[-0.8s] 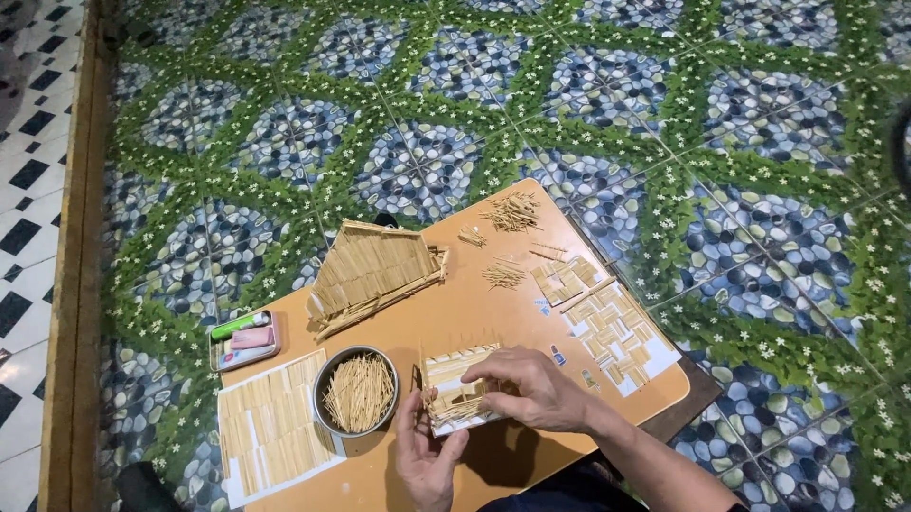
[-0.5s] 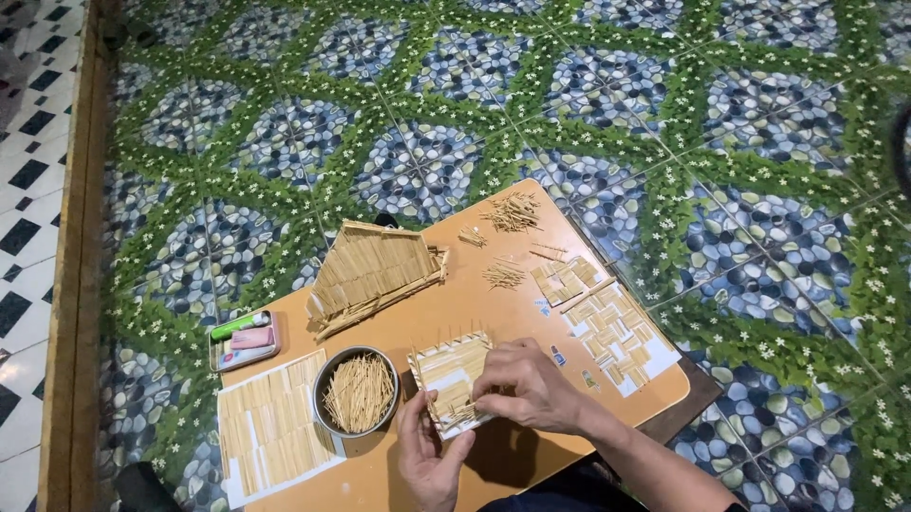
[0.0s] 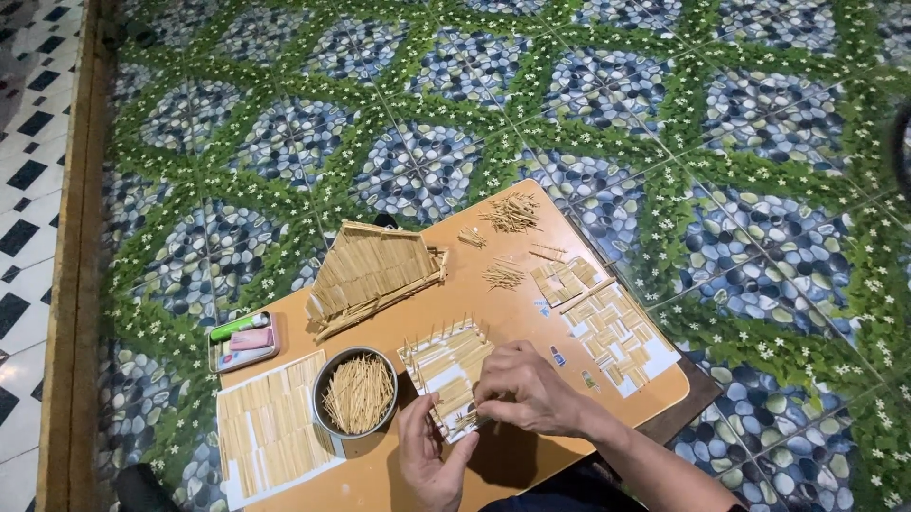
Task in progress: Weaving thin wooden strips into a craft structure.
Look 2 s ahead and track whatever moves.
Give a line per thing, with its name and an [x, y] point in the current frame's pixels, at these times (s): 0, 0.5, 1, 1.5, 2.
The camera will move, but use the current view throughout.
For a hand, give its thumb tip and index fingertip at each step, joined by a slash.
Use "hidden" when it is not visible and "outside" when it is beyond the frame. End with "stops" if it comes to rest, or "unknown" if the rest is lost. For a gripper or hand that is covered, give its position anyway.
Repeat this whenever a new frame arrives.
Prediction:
small wooden strip panel with upright pegs: [451, 378] [444, 370] [444, 368] [447, 357] [456, 347]
left hand: [472, 441]/[433, 398] [472, 440]/[433, 403] [470, 437]/[433, 401] [457, 425]/[424, 387] [449, 417]/[424, 389]
right hand: [479, 412]/[487, 415] [482, 419]/[488, 417] [482, 419]/[486, 418] [469, 398]/[470, 397] [398, 386]/[398, 382]

